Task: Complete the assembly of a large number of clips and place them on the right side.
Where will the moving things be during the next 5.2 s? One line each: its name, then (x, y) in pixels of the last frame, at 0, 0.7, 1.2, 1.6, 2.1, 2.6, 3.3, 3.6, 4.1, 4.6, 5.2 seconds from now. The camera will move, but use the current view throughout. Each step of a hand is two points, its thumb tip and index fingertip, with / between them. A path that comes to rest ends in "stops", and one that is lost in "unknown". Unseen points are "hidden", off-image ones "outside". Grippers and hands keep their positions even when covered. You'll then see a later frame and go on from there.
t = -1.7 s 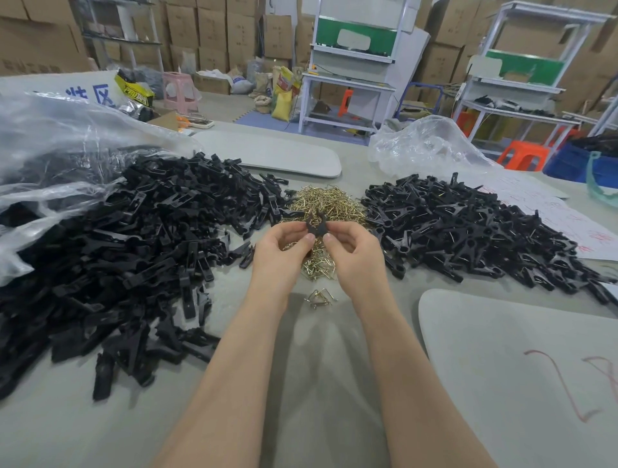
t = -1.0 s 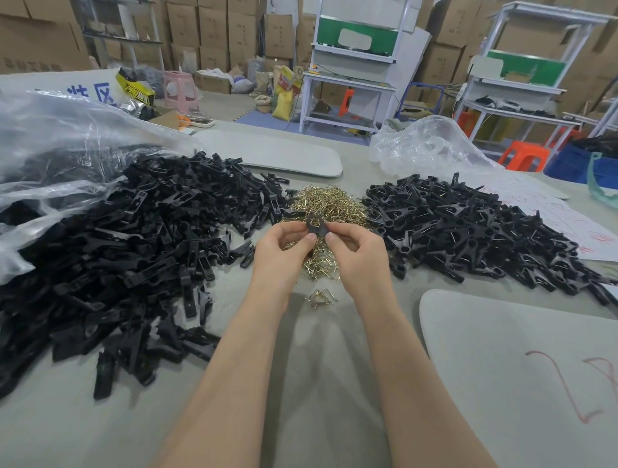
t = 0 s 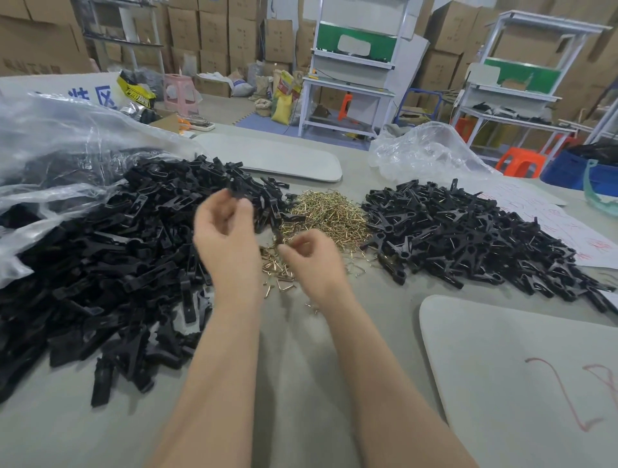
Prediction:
black plastic clip half: (237, 192) (223, 212) (222, 213) (218, 220) (283, 230) (311, 238) (314, 241) (310, 243) (282, 233) (296, 226) (296, 229)
black plastic clip half: hidden hidden hidden hidden (298, 225) (321, 236) (322, 245) (324, 247) (285, 235) (303, 229) (299, 231)
left hand: (247, 202)/(233, 187) (231, 215)/(219, 210) (229, 215)/(218, 211) (222, 220)/(213, 217) (286, 235)/(281, 229) (311, 248)/(307, 235) (313, 237)/(313, 235) (316, 240)/(318, 239) (283, 231)/(287, 229) (301, 234)/(306, 236) (307, 236)/(304, 238)
right hand: (278, 244)/(286, 243) (251, 251)/(254, 245) (255, 246)/(249, 244) (253, 255)/(253, 250) (305, 235)/(295, 220) (322, 243)/(310, 237) (329, 243)/(319, 236) (326, 246)/(327, 244) (325, 267)/(326, 263) (342, 280)/(337, 276) (337, 289)/(339, 294)

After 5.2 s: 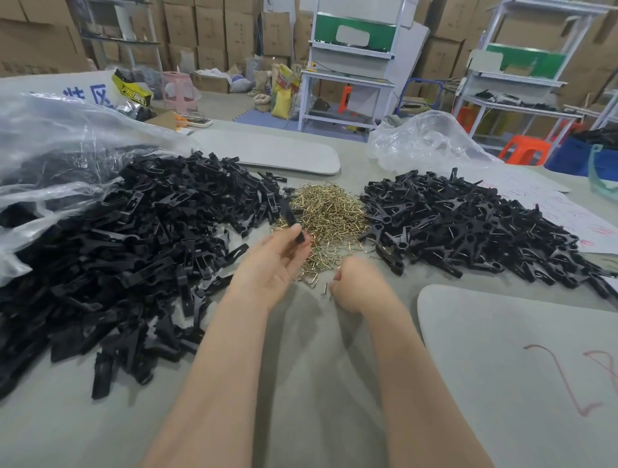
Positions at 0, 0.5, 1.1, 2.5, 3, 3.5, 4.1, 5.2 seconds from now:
black plastic clip half: (292, 222) (323, 249) (324, 251) (381, 223) hidden hidden hidden hidden
black plastic clip half: (295, 224) (323, 238) (326, 239) (382, 215) hidden hidden hidden hidden
brass wire spring: hidden (351, 236) (334, 243) hidden hidden hidden hidden hidden
black plastic clip half: hidden hidden hidden hidden hidden hidden (294, 231) (309, 232)
black plastic clip half: hidden hidden hidden hidden hidden (288, 241) (326, 229) (319, 230)
left hand: (302, 229)/(299, 231) (316, 252)/(318, 236) (321, 254)/(323, 243) (330, 245)/(317, 219) (230, 195)/(226, 177) (246, 202)/(239, 183) (303, 236)/(297, 231) (307, 234)/(307, 230)
right hand: (335, 281)/(337, 286) (356, 230)/(354, 229) (339, 236)/(339, 240) (380, 217)/(394, 206) unknown

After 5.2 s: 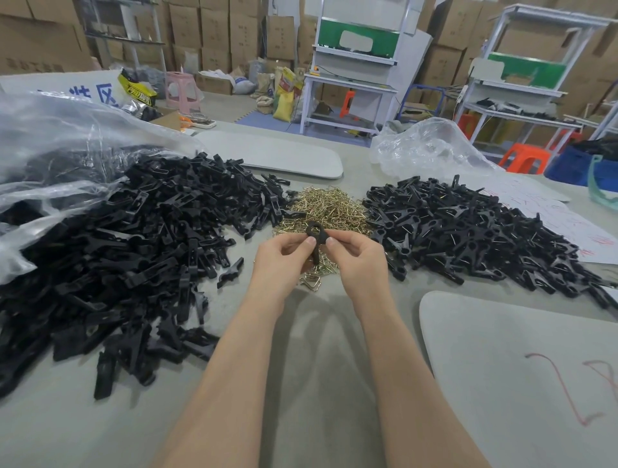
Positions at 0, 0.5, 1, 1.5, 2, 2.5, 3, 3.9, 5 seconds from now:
black plastic clip half: (313, 236) (311, 237) (270, 181) (260, 198) (311, 226) (313, 231) (314, 228) (315, 229) hidden
black plastic clip half: hidden hidden hidden (281, 245) (321, 228) (324, 229) (328, 227) (324, 228) (324, 238)
left hand: (310, 238)/(311, 234) (314, 244)/(319, 247) (273, 186)/(270, 181) (265, 201)/(264, 197) (314, 232)/(314, 227) (316, 236)/(320, 233) (318, 234)/(318, 229) (316, 236)/(316, 232) (249, 245)/(234, 236)

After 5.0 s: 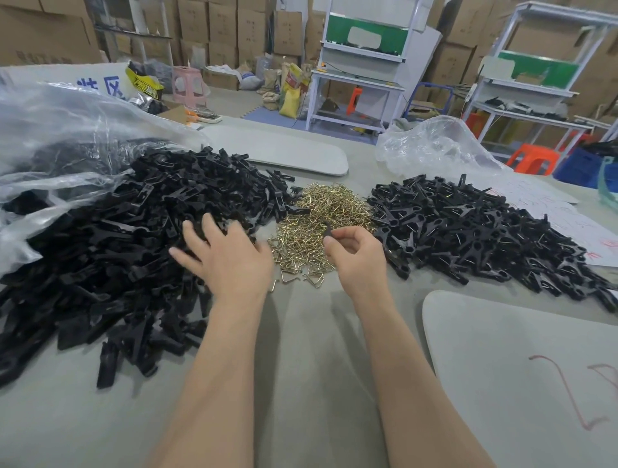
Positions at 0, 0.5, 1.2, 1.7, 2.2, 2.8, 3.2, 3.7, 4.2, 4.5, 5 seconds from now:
black plastic clip half: (328, 234) (325, 236) (315, 228) (328, 235) (327, 223) (350, 228) (336, 216) (333, 219) (326, 224) (330, 238) (283, 216)
black plastic clip half: hidden hidden (306, 231) (318, 222) (314, 237) (326, 233) (323, 224) (317, 221) (318, 226) (319, 228) (278, 217)
left hand: (252, 239)/(238, 231) (237, 260)/(243, 237) (298, 222)/(301, 211) (324, 231)/(322, 224) (305, 228)/(315, 218) (331, 228)/(336, 219) (313, 230)/(324, 225) (315, 227)/(321, 220) (315, 224)/(320, 221) (324, 224)/(326, 221) (280, 216)/(285, 218)
right hand: (325, 238)/(327, 234) (321, 238)/(324, 236) (314, 235)/(313, 224) (326, 235)/(326, 229) (324, 231)/(328, 223) (335, 236)/(334, 221) (333, 226)/(338, 215) (333, 227)/(334, 216) (330, 229)/(328, 218) (327, 234)/(321, 226) (304, 274)/(315, 265)

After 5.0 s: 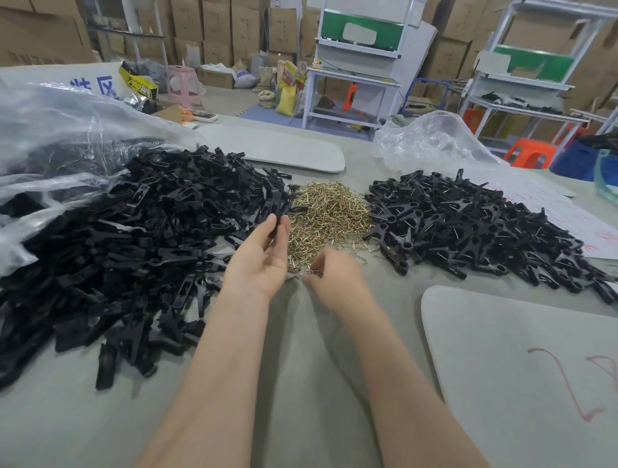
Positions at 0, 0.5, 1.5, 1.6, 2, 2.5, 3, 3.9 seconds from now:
black plastic clip half: (280, 214) (299, 214) (330, 238) (331, 239) (337, 246) (349, 247) (333, 245) hidden
black plastic clip half: (275, 215) (289, 213) (331, 251) (332, 251) (338, 258) (353, 255) (339, 253) hidden
brass wire spring: hidden (325, 252) (348, 238) (347, 239) (345, 251) hidden hidden hidden
left hand: (277, 214)/(282, 216) (296, 218)/(303, 221) (323, 249)/(326, 237) (323, 250)/(327, 237) (330, 259)/(333, 247) (353, 261)/(349, 248) (342, 259)/(337, 250) (237, 199)/(225, 197)
right hand: (302, 272)/(313, 263) (323, 258)/(321, 257) (348, 233)/(347, 238) (346, 234)/(347, 239) (344, 246)/(344, 250) (351, 227)/(321, 261) (343, 225)/(326, 252) (266, 248)/(256, 227)

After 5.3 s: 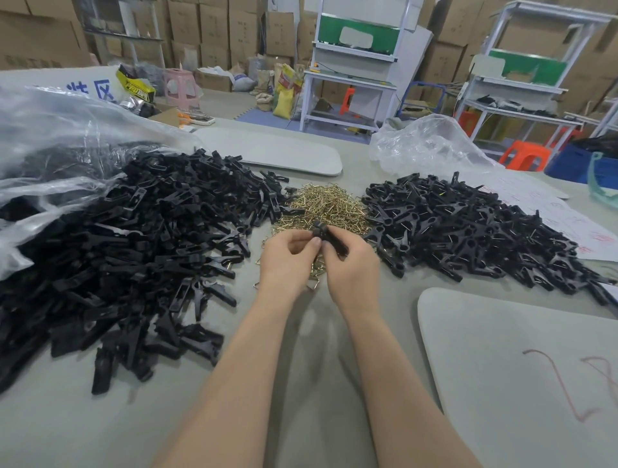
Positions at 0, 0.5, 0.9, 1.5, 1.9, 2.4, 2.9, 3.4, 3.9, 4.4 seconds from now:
black plastic clip half: (316, 231) (313, 232) (312, 230) (314, 231) (299, 232) hidden hidden hidden hidden hidden
black plastic clip half: hidden hidden hidden hidden hidden hidden hidden (272, 258) (313, 234) (312, 239)
left hand: (316, 238)/(312, 231) (307, 235)/(312, 224) (309, 234)/(311, 223) (312, 235)/(310, 222) (298, 233)/(297, 225) (244, 260)/(236, 248) (244, 261)/(246, 248) (254, 247)/(255, 239) (306, 230)/(315, 232) (309, 236)/(311, 222)
right hand: (327, 240)/(324, 222) (325, 241)/(313, 231) (327, 237)/(326, 220) (326, 238)/(324, 225) (319, 241)/(320, 227) (324, 243)/(325, 231) (321, 241)/(322, 233) (322, 241)/(321, 234) (323, 238)/(322, 230) (321, 240)/(318, 228)

